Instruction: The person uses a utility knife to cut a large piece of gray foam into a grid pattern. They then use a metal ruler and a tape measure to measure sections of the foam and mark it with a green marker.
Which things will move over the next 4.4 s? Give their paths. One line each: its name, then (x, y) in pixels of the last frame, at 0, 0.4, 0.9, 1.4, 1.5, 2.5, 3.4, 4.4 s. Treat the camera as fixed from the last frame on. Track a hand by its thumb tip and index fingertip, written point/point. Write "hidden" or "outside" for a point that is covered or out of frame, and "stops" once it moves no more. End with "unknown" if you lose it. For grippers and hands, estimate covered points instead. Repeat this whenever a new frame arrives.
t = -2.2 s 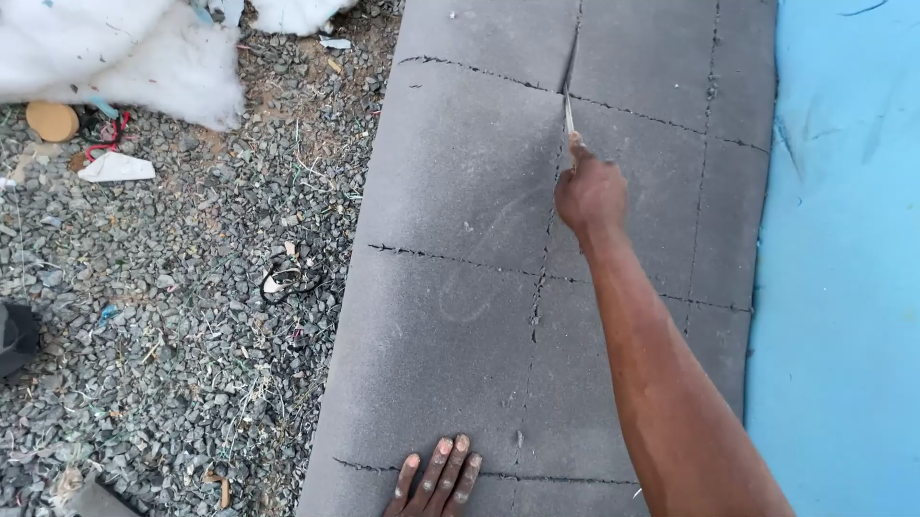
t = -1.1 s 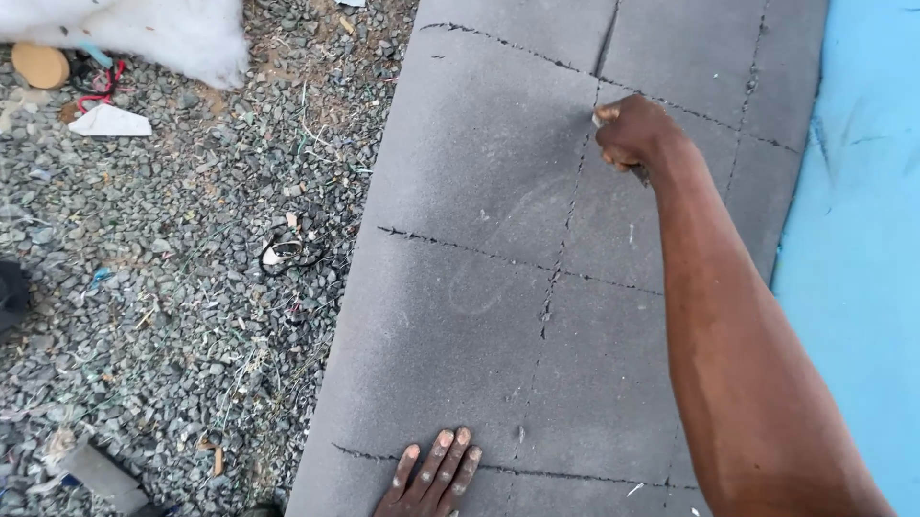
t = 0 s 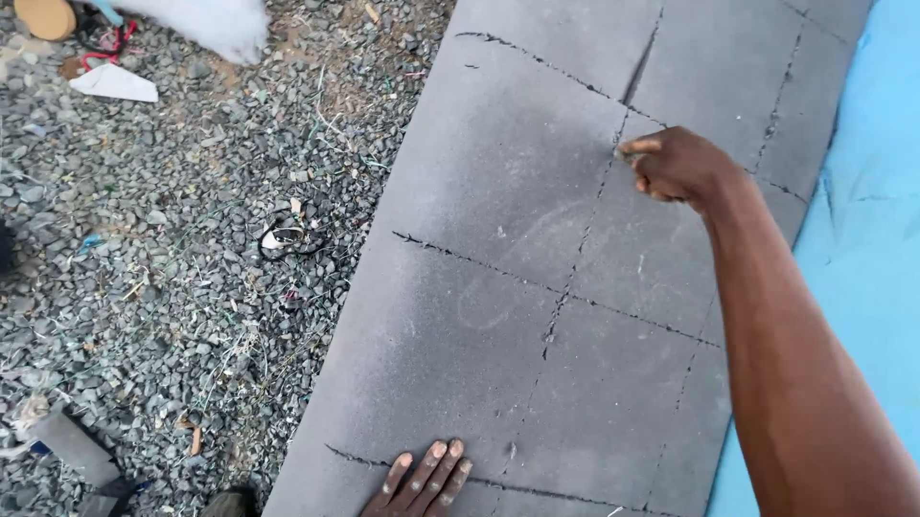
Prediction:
long flat metal knife blade: (628, 155) (619, 141) (615, 164) (606, 189) (609, 213) (593, 249) (567, 255) (562, 273)
left hand: (461, 507)/(468, 459) outside/(465, 457) (450, 509)/(464, 460) outside/(462, 458) outside/(463, 460) outside/(464, 457) (456, 486)/(464, 450) outside/(467, 457)
right hand: (652, 175)/(619, 158) (640, 157)/(614, 156) (631, 177)/(606, 168) (631, 201)/(596, 192) (638, 239)/(609, 209) (606, 267)/(594, 238) (567, 270)/(567, 242) (567, 287)/(560, 258)

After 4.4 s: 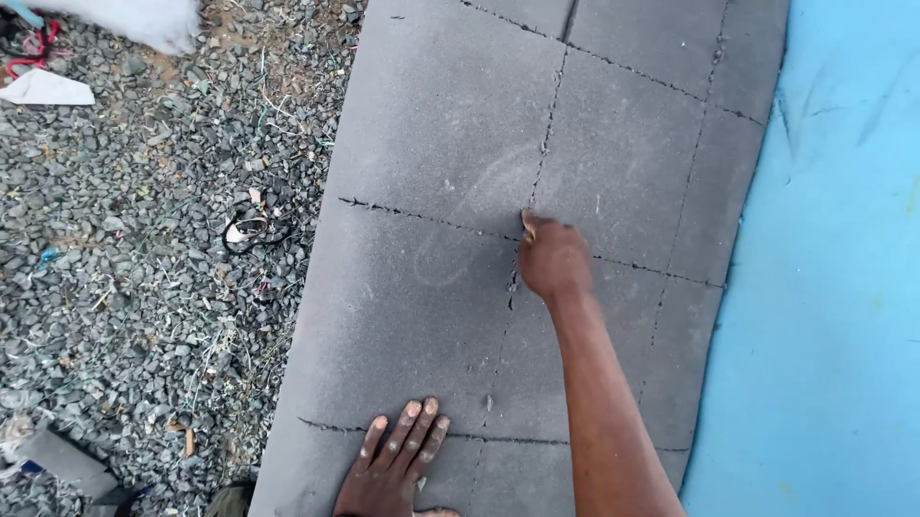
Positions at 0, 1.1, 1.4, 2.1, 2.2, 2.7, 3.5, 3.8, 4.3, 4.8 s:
long flat metal knife blade: (528, 230) (521, 293) (522, 312) (514, 323) (518, 342) (515, 343) (511, 367) (514, 402) (502, 373) (508, 402)
right hand: (534, 243)/(525, 215) (520, 303)/(520, 268) (534, 345)/(523, 305) (521, 334)/(513, 295) (526, 365)/(518, 322) (522, 366)/(514, 327) (510, 391)/(508, 356) (525, 450)/(515, 411) (499, 390)/(507, 343) (516, 451)/(514, 400)

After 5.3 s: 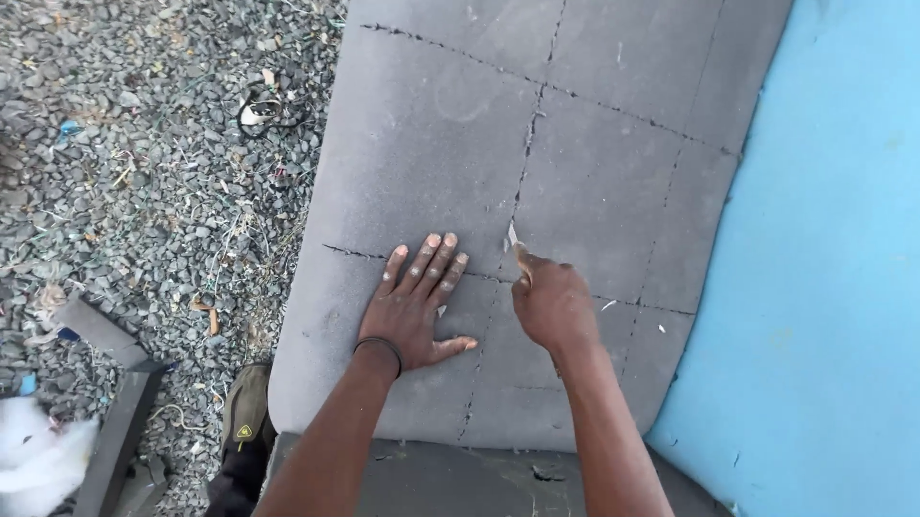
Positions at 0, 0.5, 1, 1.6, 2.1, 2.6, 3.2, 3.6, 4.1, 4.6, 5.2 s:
long flat metal knife blade: (517, 250) (516, 260) (518, 275) (509, 296) (511, 295) (508, 314) (500, 317) (502, 337) (496, 350) (490, 364) (486, 386)
right hand: (528, 281)/(521, 258) (525, 282)/(521, 263) (531, 295)/(519, 278) (523, 329)/(514, 301) (517, 312)/(516, 296) (523, 347)/(512, 321) (509, 340)/(503, 318) (518, 370)/(508, 345) (505, 377)/(496, 349) (502, 397)/(488, 358) (502, 435)/(486, 390)

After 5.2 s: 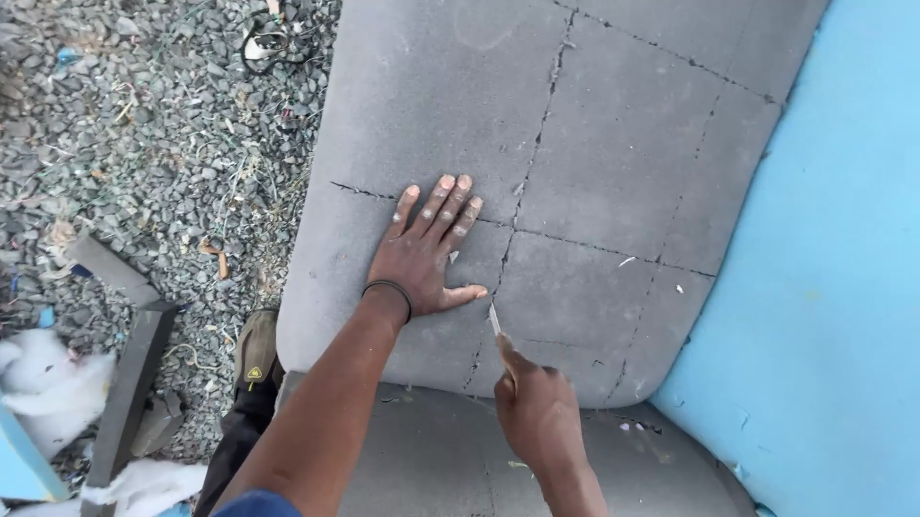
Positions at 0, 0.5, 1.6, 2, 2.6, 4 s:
long flat metal knife blade: (499, 333) (496, 345) (484, 387) (483, 392) (481, 403) (475, 403)
left hand: (486, 293)/(480, 199) (485, 293)/(478, 199) (486, 293)/(479, 200) (479, 310)/(466, 224) (447, 388)/(434, 384) (449, 379)/(431, 375)
right hand: (514, 381)/(499, 337) (507, 388)/(497, 348) (497, 428)/(485, 382) (492, 425)/(481, 387) (492, 445)/(483, 412) (472, 411)/(467, 406)

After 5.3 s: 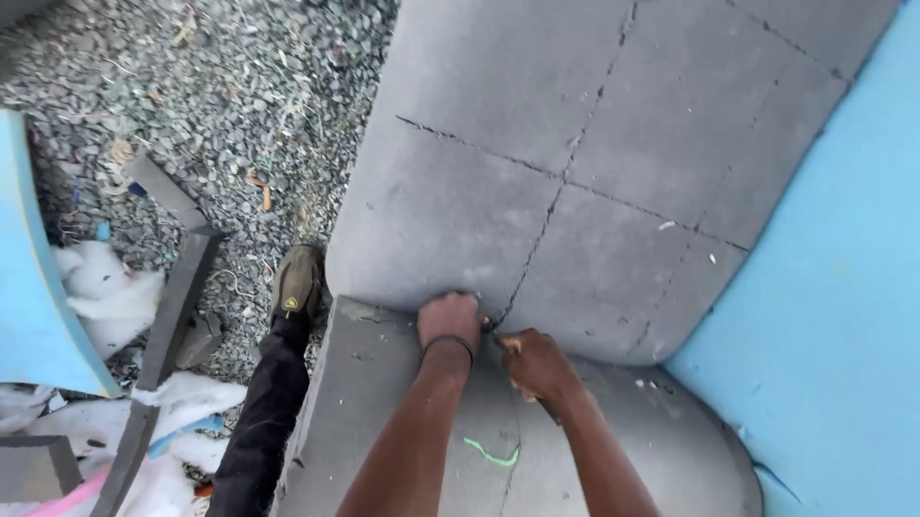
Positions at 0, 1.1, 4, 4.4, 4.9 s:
long flat metal knife blade: (506, 349) (500, 328) (555, 417) (555, 417) (588, 410)
left hand: (478, 318)/(468, 323) (471, 330)/(463, 335) (450, 446)/(443, 380) (541, 364)/(521, 285) (544, 344)/(526, 343)
right hand: (506, 358)/(494, 357) (510, 336)/(513, 352) outside (485, 510)/outside (476, 499)/(507, 500)

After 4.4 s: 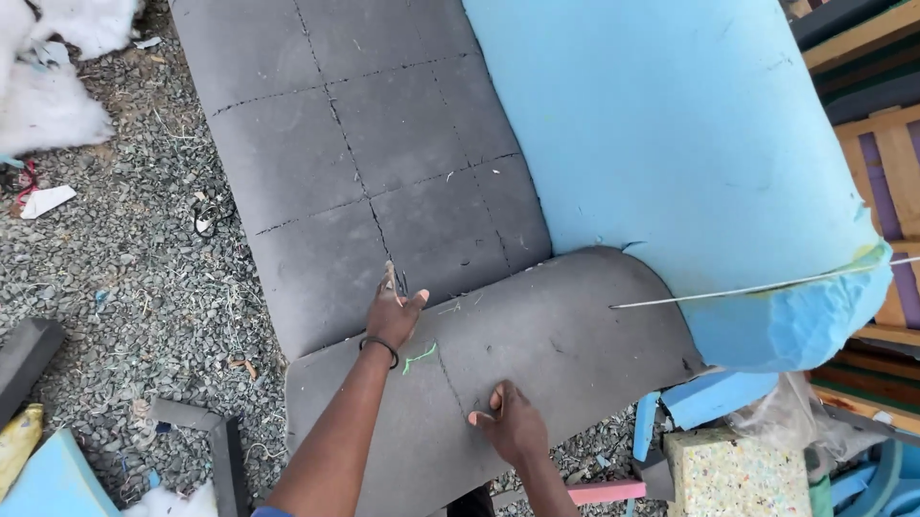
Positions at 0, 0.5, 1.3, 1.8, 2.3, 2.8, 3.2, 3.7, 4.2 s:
long flat metal knife blade: (391, 276) (413, 270) (524, 405) (537, 411) (368, 302) (422, 305) (335, 379) (346, 516) outside
left hand: (425, 292)/(388, 263) (410, 276)/(411, 289) (491, 486)/(504, 451) (405, 482)/(450, 451) (384, 296)/(408, 311) (443, 326)/(463, 336) (372, 310)/(392, 323) (422, 387)/(438, 375) (464, 462)/(428, 488)
right hand: (473, 414)/(498, 407) (464, 412)/(492, 402) (501, 406)/(483, 429) (475, 406)/(476, 420) (410, 441)/(403, 475) (444, 413)/(445, 426) (412, 501)/outside outside outside

